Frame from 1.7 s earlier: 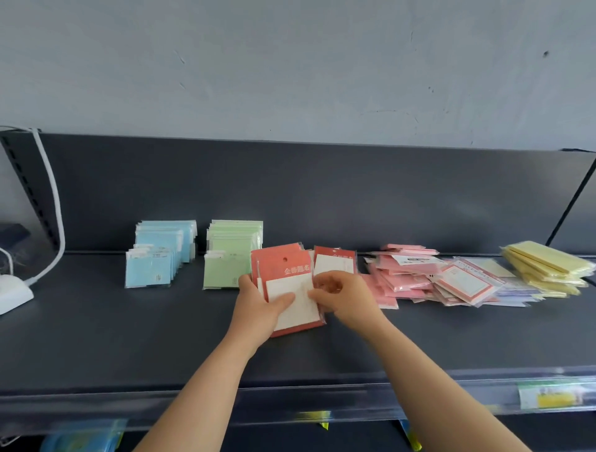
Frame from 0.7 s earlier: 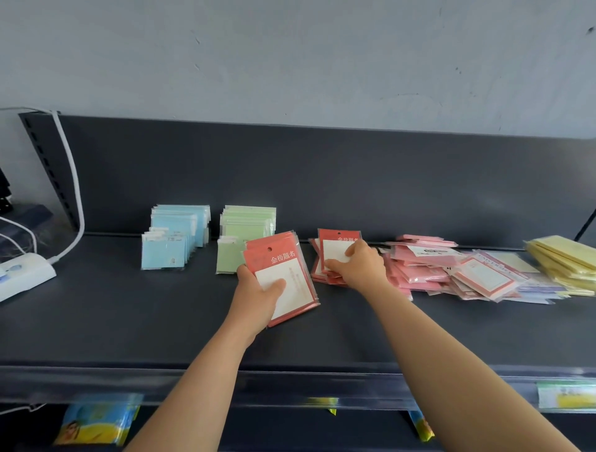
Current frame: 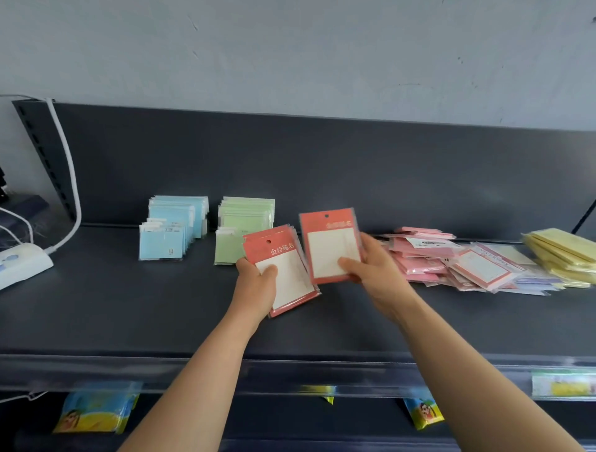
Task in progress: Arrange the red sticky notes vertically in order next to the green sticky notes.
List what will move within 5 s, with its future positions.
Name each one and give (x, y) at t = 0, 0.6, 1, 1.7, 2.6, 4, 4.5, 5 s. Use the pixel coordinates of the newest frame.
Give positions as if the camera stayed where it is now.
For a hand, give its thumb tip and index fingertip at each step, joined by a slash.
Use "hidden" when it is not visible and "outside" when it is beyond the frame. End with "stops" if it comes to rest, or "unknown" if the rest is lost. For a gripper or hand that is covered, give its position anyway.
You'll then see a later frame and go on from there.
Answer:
stack of red sticky note packs: (281, 270) (284, 271) (282, 272) (289, 265) (287, 267) (250, 265) (251, 268) (262, 269)
red sticky note pack: (332, 245) (288, 275) (286, 277) hidden hidden hidden hidden hidden
red sticky note pack: hidden (335, 244) (346, 225) (294, 270) (289, 269) hidden hidden hidden
red sticky note pack: hidden hidden (344, 257) (344, 257) (342, 268) (255, 263) (256, 267) hidden
red sticky note pack: hidden hidden hidden hidden hidden (324, 291) (327, 284) (284, 277)
left hand: (271, 261)/(260, 259) (283, 267)/(261, 257) (277, 269)/(261, 257) (290, 261)/(269, 244) (282, 257)/(268, 248) (247, 257)/(222, 246) (248, 260)/(225, 248) (272, 267)/(232, 244)
right hand: (340, 262)/(343, 237) (332, 257)/(356, 245) (366, 226)/(364, 221) (343, 240)/(349, 241) (348, 244)/(351, 239) (315, 315)/(316, 271) (320, 312)/(325, 254) (284, 282)/(295, 247)

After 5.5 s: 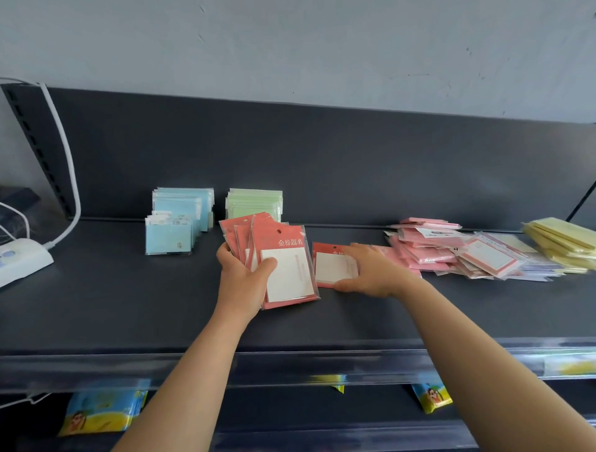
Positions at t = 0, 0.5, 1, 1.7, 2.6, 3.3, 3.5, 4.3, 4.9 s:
stack of red sticky note packs: (272, 261) (272, 262) (271, 263) (279, 262) (336, 251) (333, 219) (329, 208) (327, 212) (326, 212)
red sticky note pack: (336, 266) (333, 271) (338, 277) (361, 271) hidden hidden hidden hidden hidden
left hand: (272, 257)/(243, 242) (269, 259)/(244, 243) (270, 258)/(243, 243) (276, 261)/(249, 234) (347, 274)/(313, 214) (329, 236)/(316, 213) (325, 221)/(319, 203) (319, 227)/(301, 207) (321, 217)/(303, 194)
right hand: (329, 284)/(333, 255) (330, 293)/(335, 256) (327, 298)/(340, 244) (357, 280)/(367, 248) (340, 272)/(342, 225) (343, 237)/(337, 216) (339, 222)/(331, 203) (335, 225)/(336, 213) (347, 222)/(354, 210)

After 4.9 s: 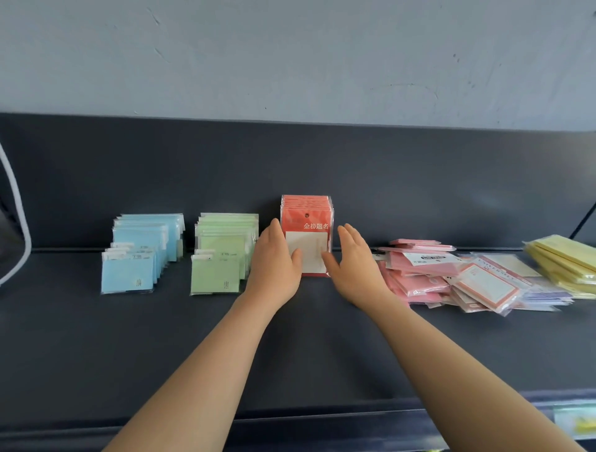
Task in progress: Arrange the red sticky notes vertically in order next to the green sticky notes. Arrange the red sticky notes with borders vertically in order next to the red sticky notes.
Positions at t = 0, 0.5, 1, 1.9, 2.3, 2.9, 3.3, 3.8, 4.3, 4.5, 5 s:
stack of red-bordered sticky note packs: (486, 286) (486, 286) (486, 286) (494, 300) (479, 294) (500, 326) (520, 335) (469, 321) (449, 302) (440, 295) (418, 296)
red-bordered sticky note pack: hidden hidden hidden hidden hidden hidden hidden (498, 324) (525, 280) (488, 271) (405, 292)
pile of pink sticky note packs: (417, 276) (417, 276) (417, 276) (458, 277) (436, 274) (471, 275) (496, 279) stops
pink sticky note pack with white header: (423, 262) (423, 262) (423, 262) (450, 267) (419, 260) (437, 258) stops
left hand: (297, 246)/(277, 219) (378, 261)/(354, 235) (416, 246)/(367, 247) (474, 292)/(425, 247) (424, 292)/(402, 250) (431, 274)/(407, 259) (493, 316)/(469, 325) (447, 299)/(442, 296) (426, 291)/(414, 282) (422, 297)/(414, 272) (405, 299)/(380, 278)
right hand: (326, 251)/(335, 235) (432, 260)/(433, 243) (432, 255)/(423, 244) (478, 278)/(470, 251) (463, 271)/(449, 255) (473, 291)/(456, 268) (513, 309)/(513, 300) (523, 303)/(519, 298) (564, 286)/(553, 283) (512, 290)/(517, 264) (486, 299)/(497, 284)

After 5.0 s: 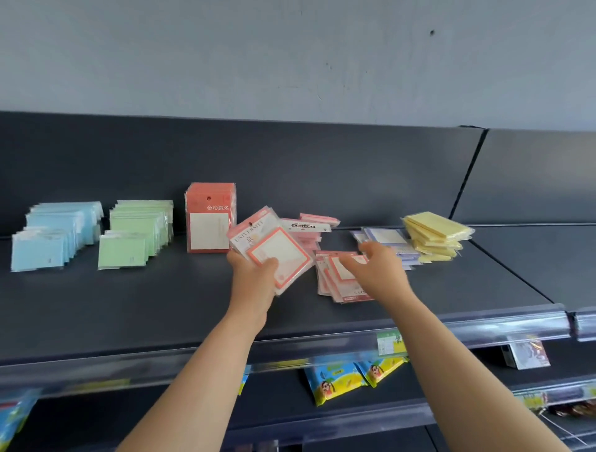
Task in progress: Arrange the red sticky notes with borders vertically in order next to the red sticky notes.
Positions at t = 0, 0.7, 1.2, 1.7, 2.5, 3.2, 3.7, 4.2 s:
stack of red-bordered sticky note packs: (271, 252) (276, 252) (284, 248) (274, 259) (272, 256) (279, 259) (285, 258) (269, 222)
red-bordered sticky note pack: (348, 277) (341, 253) (303, 268) (277, 262) hidden hidden hidden hidden
red-bordered sticky note pack: hidden (354, 282) (354, 282) (356, 262) (279, 256) (285, 261) hidden hidden
few red-bordered sticky note packs: hidden hidden hidden (329, 274) (340, 271) (341, 267) (327, 251) hidden
left hand: (272, 259)/(253, 243) (264, 242)/(263, 229) (297, 256)/(284, 240) (268, 254)/(259, 240) (273, 258)/(247, 243) (279, 264)/(256, 245) (286, 256)/(266, 244) (267, 222)/(257, 220)
right hand: (339, 257)/(357, 247) (350, 252)/(352, 232) (318, 239)/(330, 230) (362, 260)/(371, 264) (332, 276)/(362, 277) (338, 275)/(355, 268) (330, 266)/(325, 259) (331, 218)/(333, 204)

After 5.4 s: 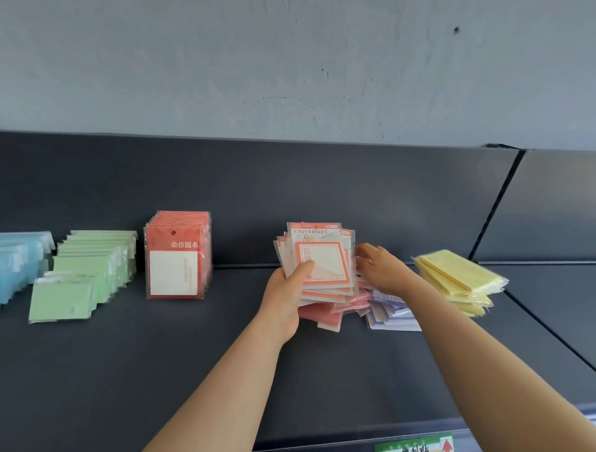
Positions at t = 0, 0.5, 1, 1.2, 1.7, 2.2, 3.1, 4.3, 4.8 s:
stack of red-bordered sticky note packs: (318, 263) (293, 258) (257, 309) (254, 310) (256, 260) (255, 255) (252, 258) (256, 251) (252, 250)
pile of pink sticky note packs: (342, 303) (342, 291) (330, 292) stops
left hand: (313, 261)/(314, 257) (287, 264)/(283, 255) (249, 324)/(223, 274) (245, 335)/(230, 286) (244, 277)/(235, 241) (244, 266)/(234, 246) (243, 256)/(231, 235) (256, 280)/(226, 255) (262, 258)/(249, 231)
right hand: (354, 259)/(349, 254) (340, 232)/(333, 231) (259, 326)/(266, 289) (267, 342)/(264, 297) (265, 286)/(267, 247) (266, 278)/(266, 252) (292, 259)/(308, 229) (267, 281)/(276, 266) (315, 256)/(323, 229)

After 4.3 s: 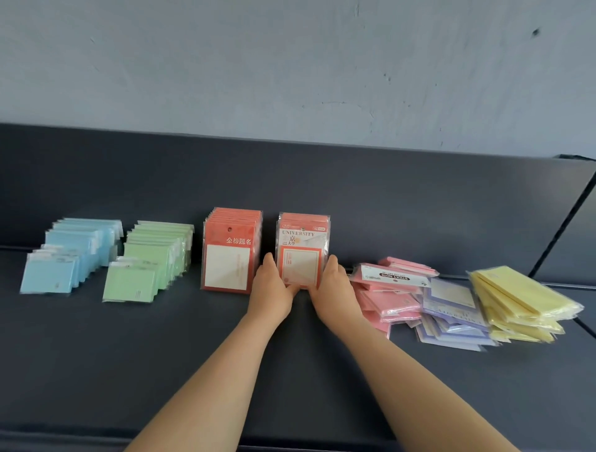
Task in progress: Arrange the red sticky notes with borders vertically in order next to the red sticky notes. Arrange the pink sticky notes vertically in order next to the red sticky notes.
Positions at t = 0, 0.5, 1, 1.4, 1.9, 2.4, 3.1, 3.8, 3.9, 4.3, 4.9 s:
pile of pink sticky note packs: (389, 294) (389, 294) (386, 298) (388, 325) (376, 344) stops
small pink sticky note packs: (410, 266) (410, 266) (392, 266) (394, 291) (397, 306) (390, 315) (321, 312) (287, 353) stops
pink sticky note pack with white header: (391, 279) (389, 279) (387, 279) (396, 310) (417, 332) (421, 337) (373, 317) (373, 297) (371, 290) (333, 260) (285, 283)
pink sticky note pack: hidden hidden hidden hidden hidden hidden hidden (381, 359) (381, 359) (381, 359) (379, 309)
left hand: (302, 281)/(274, 254) (315, 260)/(302, 232) (371, 268)/(352, 266) (362, 289)/(362, 285) (381, 311)/(374, 290) (374, 325)/(366, 302) (303, 319)/(304, 312) (323, 312)/(310, 301) (344, 306)/(333, 308) (320, 280)/(333, 276) (259, 283)/(265, 275)
right hand: (313, 283)/(322, 269) (366, 262)/(375, 235) (402, 274)/(389, 261) (415, 304)/(392, 287) (409, 317)/(410, 283) (414, 321)/(411, 288) (396, 323)/(391, 302) (400, 288)/(422, 254) (396, 286)/(423, 255) (383, 285)/(382, 268) (387, 299)/(386, 300)

